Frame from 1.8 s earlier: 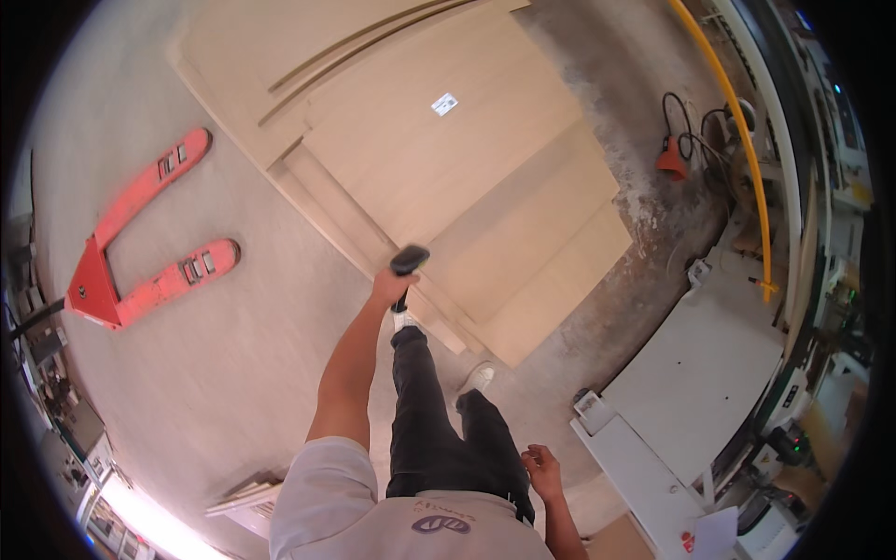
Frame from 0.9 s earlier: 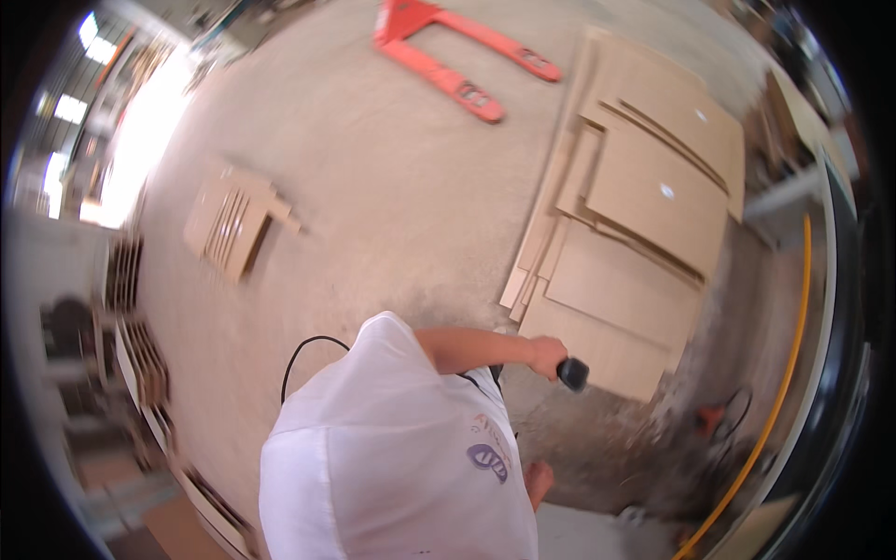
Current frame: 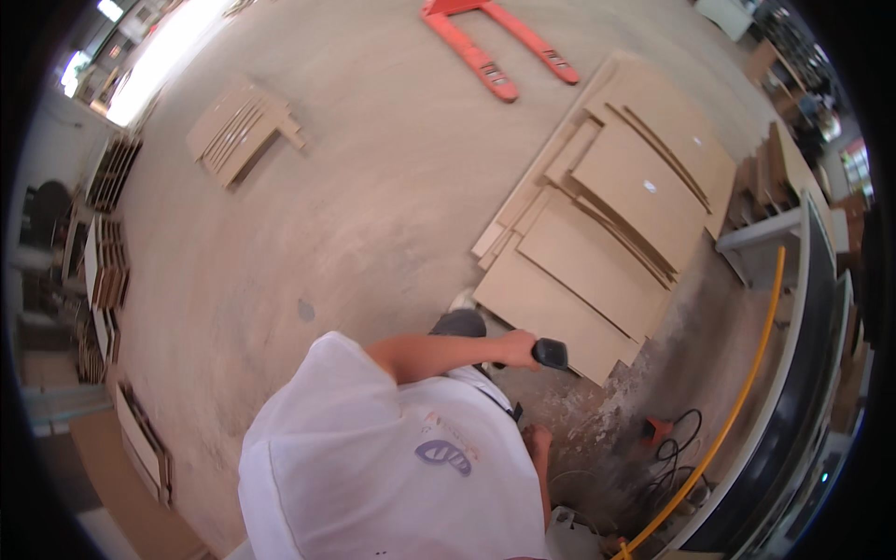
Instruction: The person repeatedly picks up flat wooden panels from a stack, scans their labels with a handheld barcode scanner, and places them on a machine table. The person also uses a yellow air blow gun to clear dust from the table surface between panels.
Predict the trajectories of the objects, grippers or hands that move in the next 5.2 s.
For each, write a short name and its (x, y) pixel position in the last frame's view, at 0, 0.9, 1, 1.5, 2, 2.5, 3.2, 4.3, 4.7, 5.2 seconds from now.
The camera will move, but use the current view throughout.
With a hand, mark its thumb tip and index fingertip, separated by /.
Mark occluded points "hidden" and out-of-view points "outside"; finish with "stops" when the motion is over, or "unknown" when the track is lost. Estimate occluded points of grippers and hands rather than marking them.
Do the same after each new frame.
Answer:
black handheld barcode scanner: (547, 354) (644, 386) (652, 396) (669, 422) (687, 454) (730, 454) (737, 408) (641, 365) (650, 373) (649, 370)
yellow air blow gun: (622, 547) (622, 547) (622, 547) (620, 549) outside outside (720, 517) (669, 512) (650, 518) (649, 523)
left hand: (532, 373)/(525, 361) (635, 397)/(632, 390) (643, 408)/(641, 401) (659, 431)/(658, 423) (679, 461)/(679, 452) (724, 465)/(722, 460) (739, 418)/(729, 417) (636, 376)/(631, 366) (644, 382)/(640, 371) (642, 376)/(641, 369)
right hand: (530, 423)/(529, 422) (568, 480)/(563, 481) (585, 498)/(579, 502) (608, 520)/(604, 519) outside (643, 553)/(641, 537) (656, 525)/(646, 523) (612, 502)/(599, 504) (596, 497)/(583, 503) (595, 498)/(581, 500)

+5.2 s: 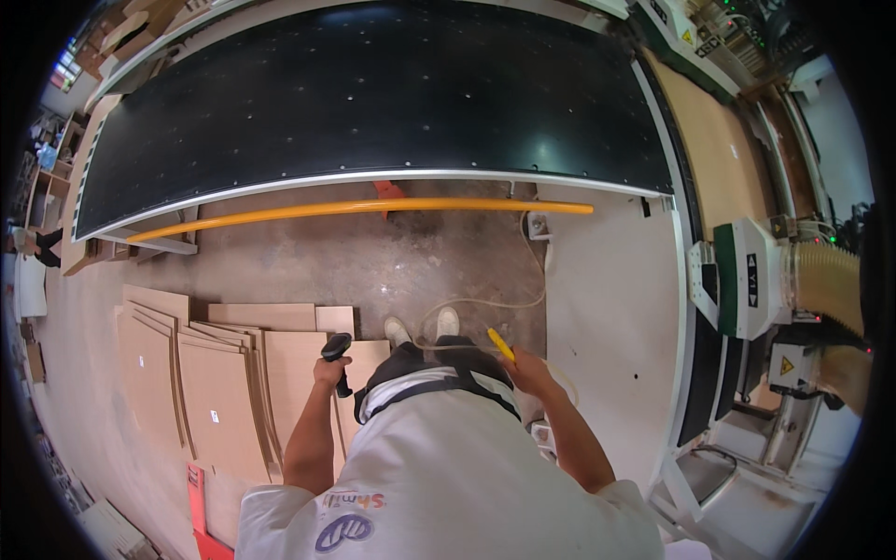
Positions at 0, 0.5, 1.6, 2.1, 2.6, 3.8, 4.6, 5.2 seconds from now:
black handheld barcode scanner: (336, 353) (339, 350) (331, 331) (334, 325) (335, 319) (351, 321) (358, 328) (366, 328)
yellow air blow gun: (501, 346) (491, 340) (605, 335) (625, 387) (645, 369) (630, 312) (631, 311) (578, 298)
left hand: (348, 361)/(342, 364) (353, 359)/(342, 360) (344, 338)/(341, 336) (347, 336)/(341, 333) (345, 331)/(339, 330) (361, 332)/(354, 330) (368, 338)/(361, 338) (380, 339)/(364, 340)
right hand: (501, 359)/(511, 358) (490, 355)/(497, 350) (594, 339)/(585, 341) (619, 383)/(606, 380) (642, 368)/(627, 359) (625, 316)/(608, 316) (626, 314)/(607, 317) (590, 305)/(561, 319)

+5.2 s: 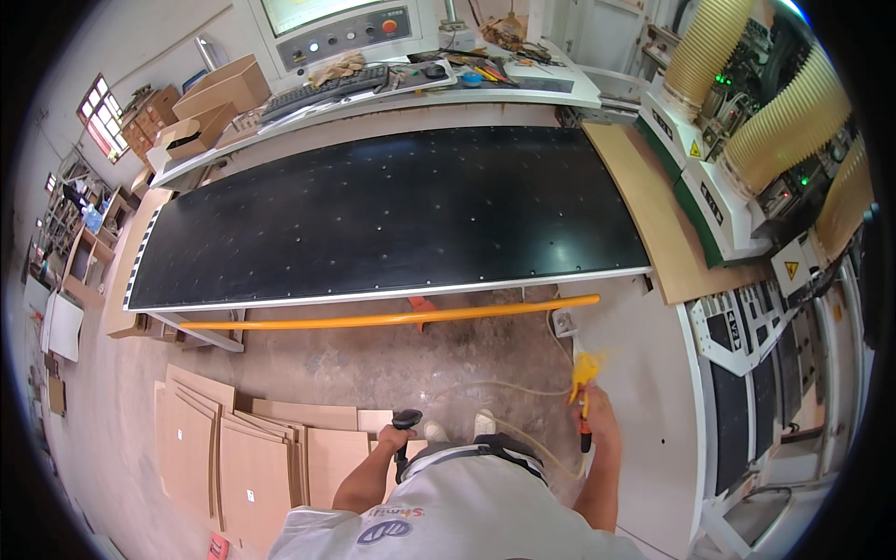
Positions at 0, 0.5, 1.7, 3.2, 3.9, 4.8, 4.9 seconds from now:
yellow air blow gun: (584, 375) (514, 396) (633, 371) (630, 372) (635, 377) (648, 383) (649, 383)
right hand: (594, 379)/(571, 396) (526, 401)/(516, 421) (631, 376)/(614, 383) (625, 378)/(609, 381) (630, 383)/(614, 385) (641, 385)/(624, 391) (642, 386)/(625, 391)

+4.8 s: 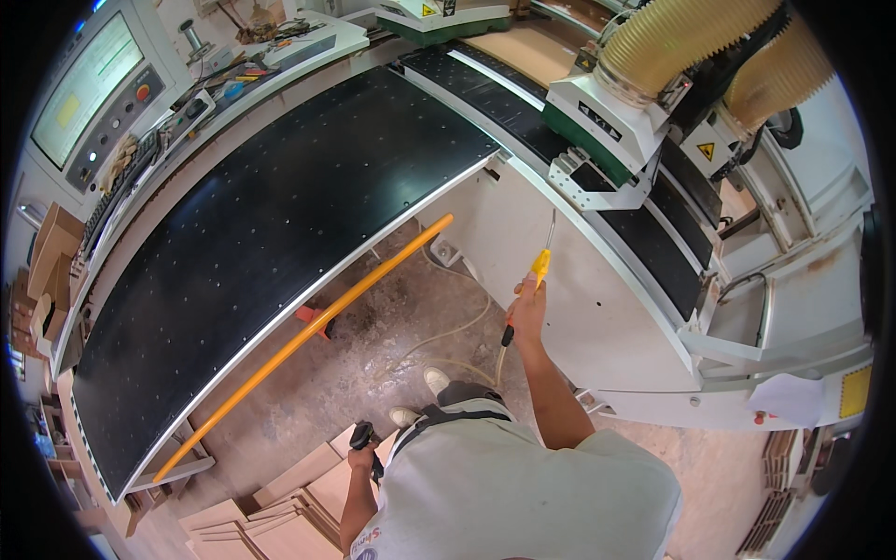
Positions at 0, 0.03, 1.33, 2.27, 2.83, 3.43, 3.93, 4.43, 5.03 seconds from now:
black handheld barcode scanner: (363, 438) (362, 438) (366, 434) (366, 440) (364, 440) (364, 439) (361, 448) (334, 427) (337, 377)
yellow air blow gun: (540, 267) (541, 267) (482, 274) (507, 266) (508, 271) (526, 271) (514, 275) (531, 264) (494, 240)
left hand: (376, 442)/(369, 445) (376, 442)/(369, 445) (379, 438)/(371, 441) (379, 444)/(371, 447) (375, 444)/(370, 447) (377, 443)/(370, 446) (375, 451)/(367, 451) (349, 429)/(347, 434) (352, 374)/(350, 368)
right hand: (534, 274)/(522, 287) (535, 274)/(523, 287) (475, 285)/(476, 303) (498, 275)/(494, 287) (500, 280)/(500, 289) (517, 276)/(510, 289) (508, 279)/(501, 293) (523, 266)/(510, 275) (479, 233)/(477, 239)

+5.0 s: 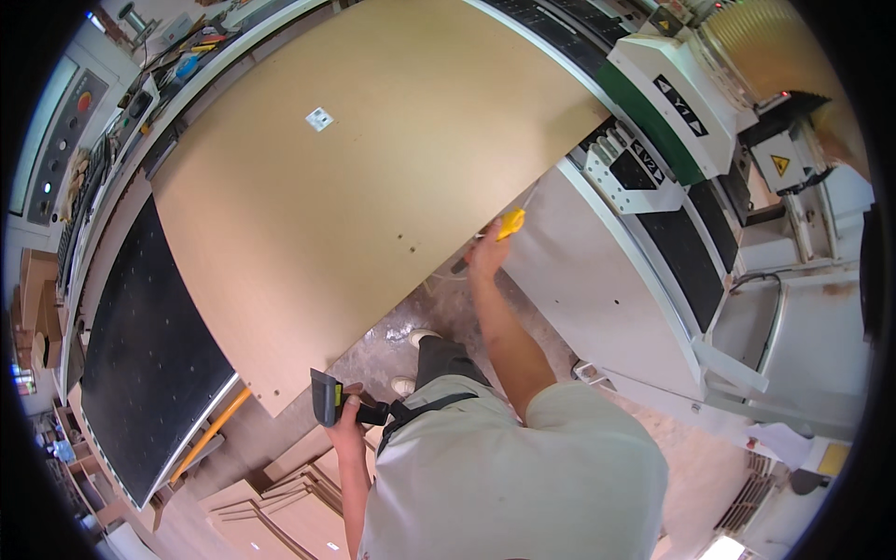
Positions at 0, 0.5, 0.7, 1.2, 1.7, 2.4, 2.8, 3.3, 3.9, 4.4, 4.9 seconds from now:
black handheld barcode scanner: (337, 400) (300, 394) (298, 393) (329, 449) outside (623, 549) (655, 542) (649, 543) (645, 549) (665, 542) (640, 542)
large wooden panel with drilled holes: (367, 179) (367, 179) (367, 179) (279, 348) outside outside outside outside outside outside outside
left hand: (353, 398)/(350, 388) (300, 383)/(311, 380) (296, 381)/(306, 381) (331, 442)/(328, 439) outside (620, 551)/(619, 547) (651, 545)/(649, 542) (646, 546)/(645, 544) (643, 551)/(642, 549) (662, 545)/(661, 542) (641, 543)/(644, 537)
right hand: (492, 218)/(489, 222) (497, 221)/(498, 219) (542, 168)/(552, 157) (520, 178)/(526, 178) (438, 399)/(437, 362) outside outside outside outside outside (609, 554)/(602, 555)

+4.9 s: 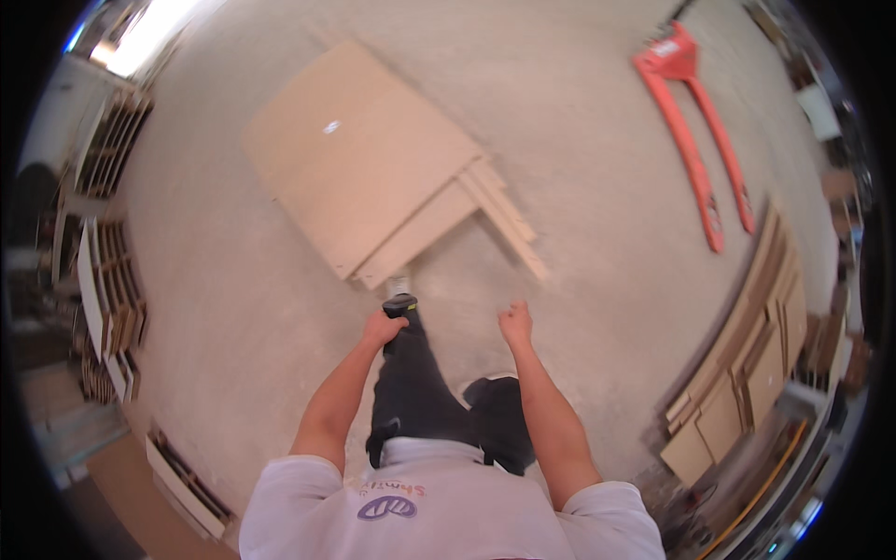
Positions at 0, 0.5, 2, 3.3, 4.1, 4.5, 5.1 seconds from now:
black handheld barcode scanner: (400, 307) (628, 359) (738, 369) (740, 500) (756, 525) (743, 543) (742, 539)
smaller wooden panel with label: (766, 378) (766, 378) (766, 378) (704, 534) (720, 536) stops
left hand: (408, 317)/(393, 318) (622, 376)/(611, 363) (737, 376)/(734, 375) (738, 505)/(736, 501) (752, 529)/(753, 525) (741, 546)/(740, 543) (740, 543)/(740, 539)
right hand: (506, 310)/(515, 302) (642, 474)/(639, 474) (701, 493)/(702, 491) outside outside (724, 548)/(724, 550) (725, 550)/(726, 551)

